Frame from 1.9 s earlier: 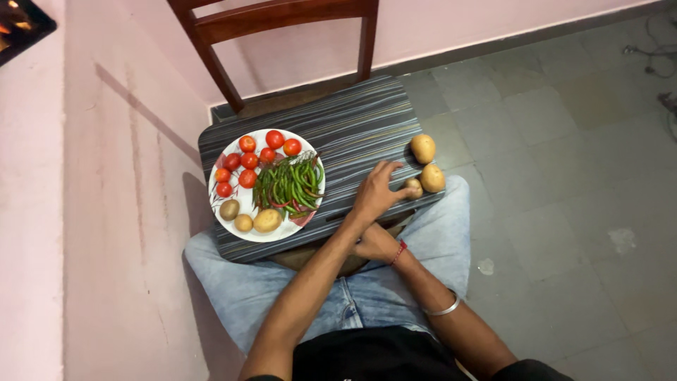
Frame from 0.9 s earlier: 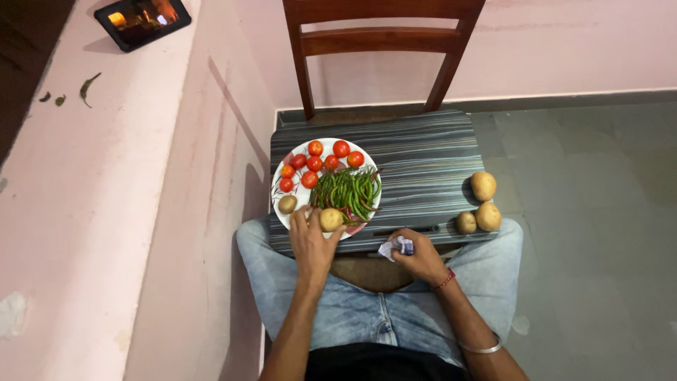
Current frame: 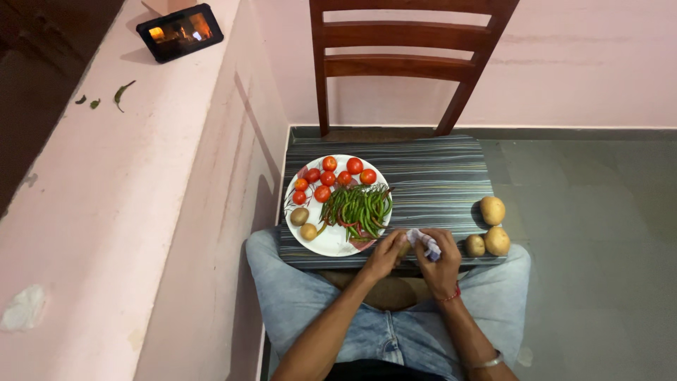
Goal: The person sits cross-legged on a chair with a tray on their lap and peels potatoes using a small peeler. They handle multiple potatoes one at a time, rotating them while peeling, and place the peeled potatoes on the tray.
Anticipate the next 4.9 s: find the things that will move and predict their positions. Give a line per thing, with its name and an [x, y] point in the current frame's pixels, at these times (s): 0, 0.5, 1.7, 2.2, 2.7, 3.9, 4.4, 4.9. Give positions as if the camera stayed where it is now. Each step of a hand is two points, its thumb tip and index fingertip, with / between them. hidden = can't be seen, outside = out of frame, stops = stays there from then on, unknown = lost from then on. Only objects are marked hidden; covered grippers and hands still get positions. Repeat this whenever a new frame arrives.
oval yellow potato: [402, 248] [399, 243] [397, 244] [399, 234] [397, 243] [399, 244] [401, 237] [400, 234]
crumpled white and purple wipe: [424, 242] [414, 232] [414, 241] [404, 253] [415, 239] [417, 240] [407, 249] [402, 253]
left hand: [403, 237]/[411, 237] [395, 229]/[402, 238] [392, 227]/[405, 230] [388, 223]/[402, 233] [390, 227]/[403, 236] [395, 227]/[401, 245] [390, 227]/[405, 235] [386, 224]/[403, 232]
right hand: [418, 241]/[423, 230] [409, 231]/[410, 219] [412, 247]/[413, 229] [397, 257]/[398, 239] [411, 243]/[413, 226] [412, 244]/[415, 225] [402, 253]/[403, 234] [397, 258]/[396, 238]

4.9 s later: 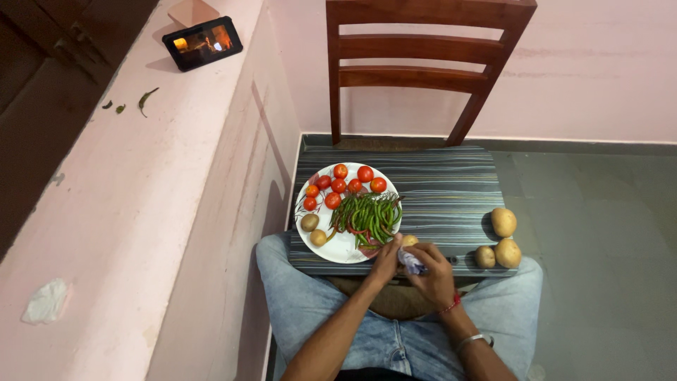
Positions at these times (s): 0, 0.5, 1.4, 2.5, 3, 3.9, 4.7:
crumpled white and purple wipe: [411, 262] [428, 249] [423, 253] [423, 249] [421, 252] [425, 248] [421, 255]
right hand: [406, 268]/[406, 248] [422, 250]/[424, 235] [418, 256]/[421, 239] [418, 251]/[421, 237] [416, 253]/[419, 241] [421, 248]/[423, 236] [415, 256]/[421, 244]

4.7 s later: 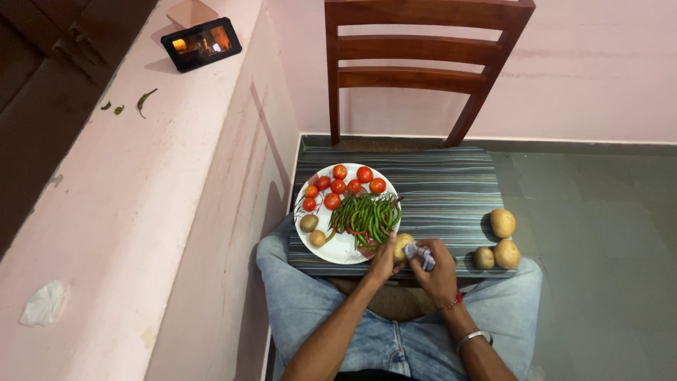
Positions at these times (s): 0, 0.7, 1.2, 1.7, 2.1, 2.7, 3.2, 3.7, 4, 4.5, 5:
oval yellow potato: [403, 247] [404, 247] [401, 244] [404, 244] [414, 258] [414, 258] [411, 256] [410, 251] stops
crumpled white and purple wipe: [420, 255] [424, 258] [412, 265] [413, 262] [434, 248] [434, 250] [429, 253] [420, 259] [428, 251] [414, 260] [425, 250]
left hand: [392, 233]/[410, 248] [391, 233]/[407, 249] [386, 233]/[404, 242] [392, 236]/[407, 251] [413, 250]/[419, 249] [416, 251]/[421, 250] [411, 246]/[418, 250] [405, 243]/[416, 248] [406, 243]/[415, 247] [398, 239]/[409, 247] [399, 240]/[411, 247]
right hand: [414, 256]/[420, 244] [417, 259]/[422, 250] [406, 266]/[409, 255] [406, 266]/[410, 251] [427, 250]/[433, 234] [426, 250]/[431, 236] [421, 255]/[426, 239] [413, 262]/[415, 248] [420, 254]/[424, 238] [407, 265]/[411, 249] [418, 253]/[424, 238]

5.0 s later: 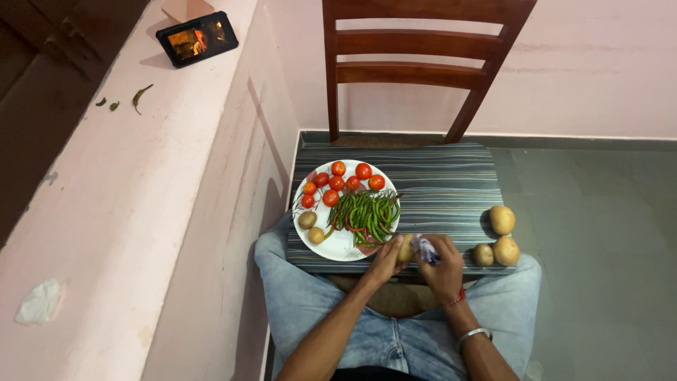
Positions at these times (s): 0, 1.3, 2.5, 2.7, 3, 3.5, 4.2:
crumpled white and purple wipe: [425, 249] [423, 250] [420, 253] [408, 268] [412, 260] [421, 252] [423, 254]
right hand: [418, 251]/[423, 237] [417, 249]/[421, 239] [414, 255]/[417, 241] [397, 272]/[399, 255] [407, 264]/[409, 247] [416, 254]/[420, 243] [416, 254]/[420, 244]

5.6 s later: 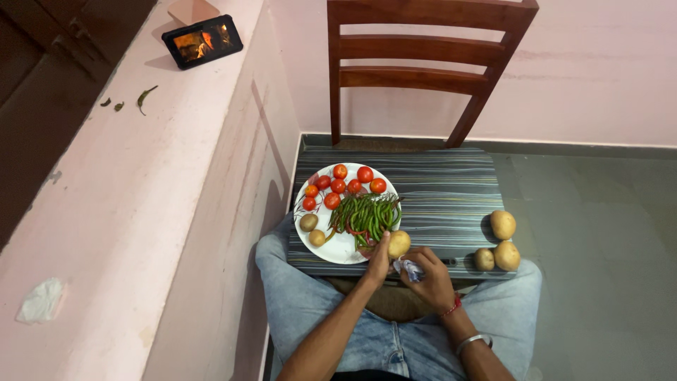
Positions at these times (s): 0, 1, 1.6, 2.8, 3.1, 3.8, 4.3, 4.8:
crumpled white and purple wipe: [407, 269] [410, 267] [413, 265] [416, 262] [417, 259] [419, 259] stops
left hand: [383, 236]/[400, 243] [395, 239]/[405, 241] [396, 240]/[405, 242] [400, 243]/[409, 246] [391, 238]/[404, 246] [399, 242]/[408, 243] [394, 237]/[404, 246] [399, 242]/[410, 245]
right hand: [403, 272]/[404, 258] [404, 271]/[407, 256] [406, 267]/[410, 253] [410, 260]/[413, 249] [410, 259]/[415, 250] [413, 257]/[418, 249] [413, 257]/[418, 248] [417, 253]/[421, 245]

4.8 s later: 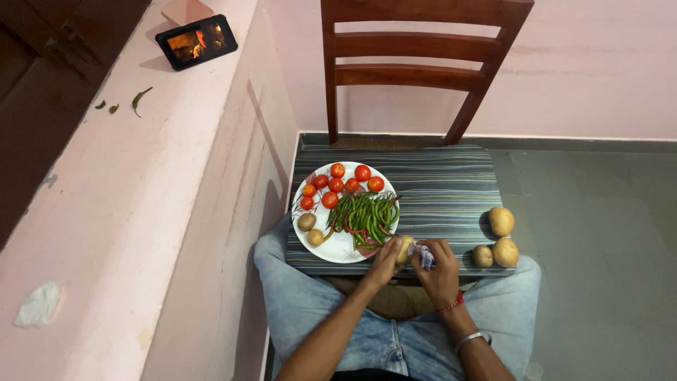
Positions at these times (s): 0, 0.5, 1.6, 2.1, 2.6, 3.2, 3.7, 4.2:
crumpled white and purple wipe: [422, 255] [430, 254] [428, 256] [434, 249] [433, 249] [427, 252] [415, 261] [409, 266]
left hand: [397, 241]/[409, 243] [410, 247]/[413, 247] [409, 248]/[414, 249] [403, 242]/[412, 246] [418, 259]/[405, 241] [403, 242]/[412, 252] [398, 239]/[411, 252] [398, 239]/[411, 247]
right hand: [416, 252]/[420, 244] [422, 251]/[425, 240] [421, 254]/[423, 245] [426, 250]/[428, 247] [426, 247]/[425, 247] [419, 250]/[422, 239] [408, 262]/[410, 246] [401, 270]/[403, 250]

